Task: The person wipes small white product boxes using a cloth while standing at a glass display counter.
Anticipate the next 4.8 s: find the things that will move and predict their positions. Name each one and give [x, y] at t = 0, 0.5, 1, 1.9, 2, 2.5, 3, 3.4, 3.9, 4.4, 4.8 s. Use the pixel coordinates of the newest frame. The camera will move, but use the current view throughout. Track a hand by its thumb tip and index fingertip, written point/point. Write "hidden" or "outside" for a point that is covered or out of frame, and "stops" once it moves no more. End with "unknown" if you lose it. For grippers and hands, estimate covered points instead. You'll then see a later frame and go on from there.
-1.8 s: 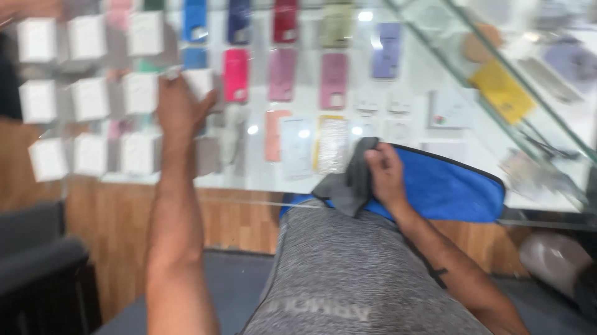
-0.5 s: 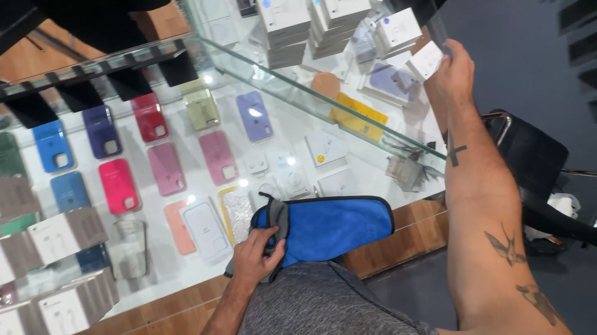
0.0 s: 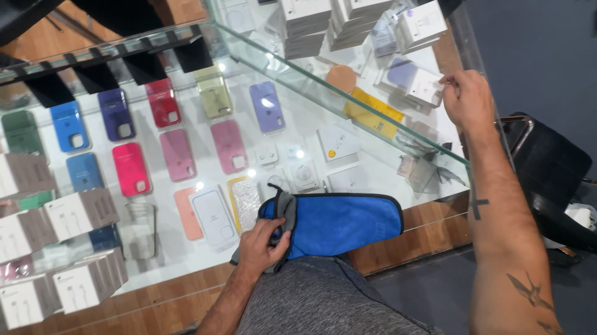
blue and grey cloth: [325, 225] [322, 230] [301, 245] [299, 232] [297, 235] [279, 262] [275, 261] [283, 258] [309, 224] [312, 228] [298, 236]
white cable box: [426, 87] [357, 131] [219, 228] [202, 250] [205, 249] hidden hidden hidden [205, 260] [202, 239] [179, 244]
left hand: [288, 231]/[283, 221] [279, 232]/[272, 215] [214, 226]/[224, 194] [195, 249]/[208, 207] [200, 247]/[211, 205] [177, 258]/[218, 211] [176, 255]/[238, 229] [195, 261]/[248, 231] [188, 253]/[219, 245] [203, 228]/[187, 216] [211, 249]/[175, 225]
right hand: [448, 88]/[439, 83] [358, 145]/[376, 114] [265, 233]/[253, 211] [293, 207]/[290, 205] [280, 220]/[280, 225] [208, 280]/[199, 258] [206, 287]/[198, 271] [210, 273]/[216, 258] [274, 216]/[265, 214] [271, 208]/[269, 210] [253, 215]/[254, 213]

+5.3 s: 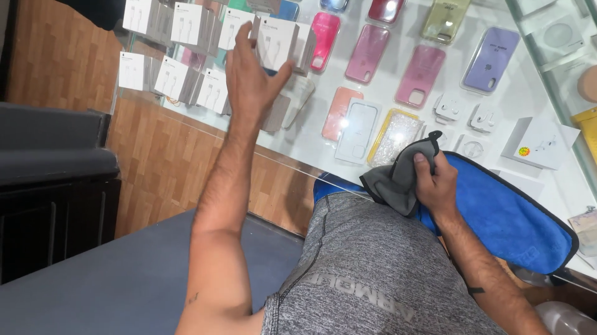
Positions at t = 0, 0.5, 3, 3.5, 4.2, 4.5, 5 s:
blue and grey cloth: [466, 200] [474, 203] [497, 192] [504, 186] [502, 184] [500, 186] [503, 194]
white cable box: [275, 44] [288, 41] [281, 43] stops
stack of white charger boxes: hidden hidden hidden hidden outside outside [555, 86]
white charger box: hidden hidden hidden hidden outside outside [587, 76]
left hand: [291, 64]/[249, 26] [309, 55]/[259, 16] [433, 182]/[435, 183] [441, 169]/[440, 171] [440, 173]/[440, 175] stops

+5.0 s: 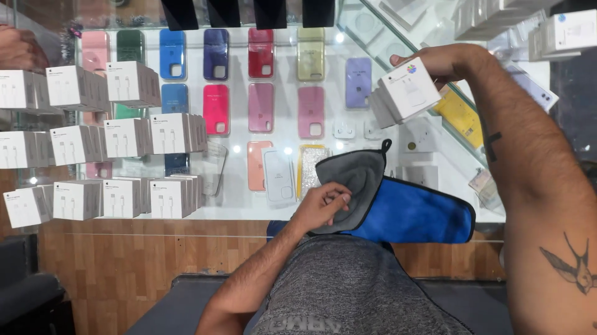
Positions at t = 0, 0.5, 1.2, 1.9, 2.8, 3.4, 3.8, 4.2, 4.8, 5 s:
blue and grey cloth: [390, 202] [395, 224] [395, 224] [395, 224] [368, 223] [361, 229] [365, 229] [370, 225] [381, 215] [384, 211]
stack of white charger boxes: [401, 96] [388, 119] [390, 127] stops
white charger box: [411, 87] [394, 115] [395, 122] [323, 183] [311, 185] [308, 202] [310, 199] [312, 197] [318, 188] [308, 182]
left hand: [347, 198]/[350, 196] [371, 158]/[359, 122] [377, 159]/[369, 127] [308, 179]/[312, 161] [283, 175]/[306, 155] [284, 208]/[322, 161] [293, 220]/[323, 164] [300, 214]/[321, 161] [308, 190]/[316, 176] [289, 182]/[305, 168]
right hand: [388, 60]/[398, 92] [402, 88]/[387, 116] [408, 142]/[417, 125] [349, 198]/[356, 182] [335, 220]/[332, 204] [321, 209]/[320, 188] [310, 212]/[309, 196] [328, 209]/[328, 192] [359, 184]/[343, 186] [351, 184]/[340, 189]

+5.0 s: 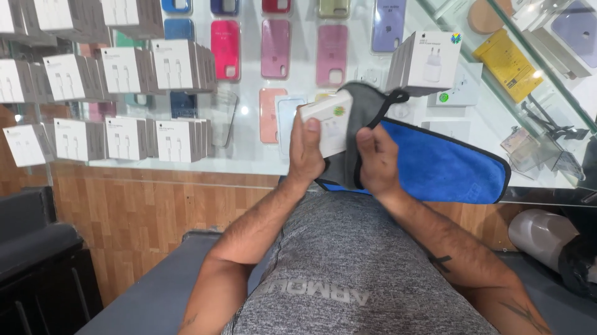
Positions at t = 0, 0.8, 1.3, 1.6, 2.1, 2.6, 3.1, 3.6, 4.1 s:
blue and grey cloth: [415, 155] [415, 161] [412, 164] [409, 163] [401, 164] [401, 167] [419, 172] [439, 174] [440, 171]
white charger box: [328, 123] [337, 115] [334, 104] [326, 109] [303, 97] [247, 67] stops
white charger box: [434, 60] [434, 60] [434, 60] [434, 60] [434, 60] [434, 60] [434, 60] [436, 61] [384, 76]
left hand: [308, 121]/[326, 108] [320, 114]/[320, 85] [326, 119]/[322, 115] [333, 128]/[320, 99] [306, 105]/[291, 81] [268, 76]/[228, 60] [420, 92]/[394, 39] [449, 94]/[424, 18] [406, 105]/[365, 33]
right hand: [373, 133]/[360, 140] [374, 123]/[361, 124] [348, 141]/[345, 140] [345, 131]/[333, 138] [341, 149]/[331, 147] [336, 150]/[327, 141] [336, 160]/[335, 157] [353, 163]/[353, 168] [364, 147]/[366, 156]

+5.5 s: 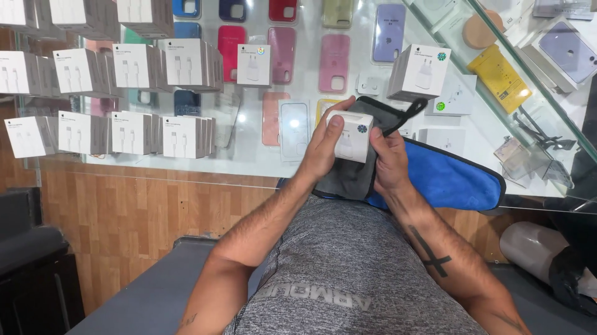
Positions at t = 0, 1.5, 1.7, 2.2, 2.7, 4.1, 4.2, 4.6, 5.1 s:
blue and grey cloth: [415, 167] [411, 164] [409, 160] [403, 162] [411, 166] [418, 171] [419, 170] [417, 166] [421, 161]
white charger box: [350, 136] hidden hidden [319, 127] [333, 118] [345, 133] [345, 133] [344, 136] [332, 143]
left hand: [340, 117]/[351, 97] [300, 129]/[329, 93] [293, 131]/[325, 90] [290, 115]/[338, 90] [305, 109]/[327, 77] [353, 152]/[349, 101] [352, 154]/[351, 102] [349, 156]/[349, 102] [339, 153]/[352, 112]
right hand: [375, 125]/[363, 118] [335, 136]/[329, 115] [328, 145]/[322, 127] [325, 160]/[328, 118] [376, 139]/[363, 127] [362, 143]/[358, 130] [360, 146]/[358, 133] [392, 126]/[387, 137] [350, 147]/[347, 132]

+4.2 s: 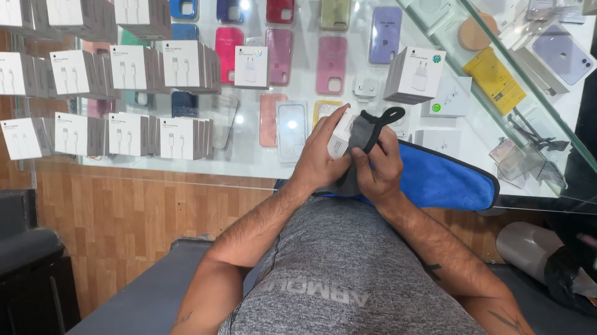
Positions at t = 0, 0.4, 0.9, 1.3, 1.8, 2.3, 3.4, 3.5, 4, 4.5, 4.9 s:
blue and grey cloth: [414, 170] [413, 167] [416, 161] [404, 161] [408, 161] [405, 161] [395, 161] [394, 158] [386, 169] [381, 177] [385, 178]
white charger box: [342, 133] [341, 137] [329, 144] [310, 120] [318, 125] [328, 115] [319, 111] [319, 111] [317, 116] [314, 122] [311, 124]
left hand: [349, 154]/[348, 103] [346, 156]/[346, 103] [336, 154]/[349, 113] [316, 133]/[310, 104] [312, 109]/[318, 115] [342, 142]/[309, 96] [330, 129]/[300, 91] [331, 130]/[300, 92] [331, 134]/[302, 96] [325, 141]/[300, 104] [320, 143]/[294, 108]
right hand: [357, 146]/[355, 133] [389, 127]/[384, 137] [347, 147]/[343, 133] [380, 118]/[365, 126] [335, 124]/[336, 109] [344, 123]/[352, 110] [336, 129]/[337, 124] [336, 130]/[337, 123] [334, 130]/[336, 121] [336, 133]/[337, 126] [339, 137]/[340, 127]

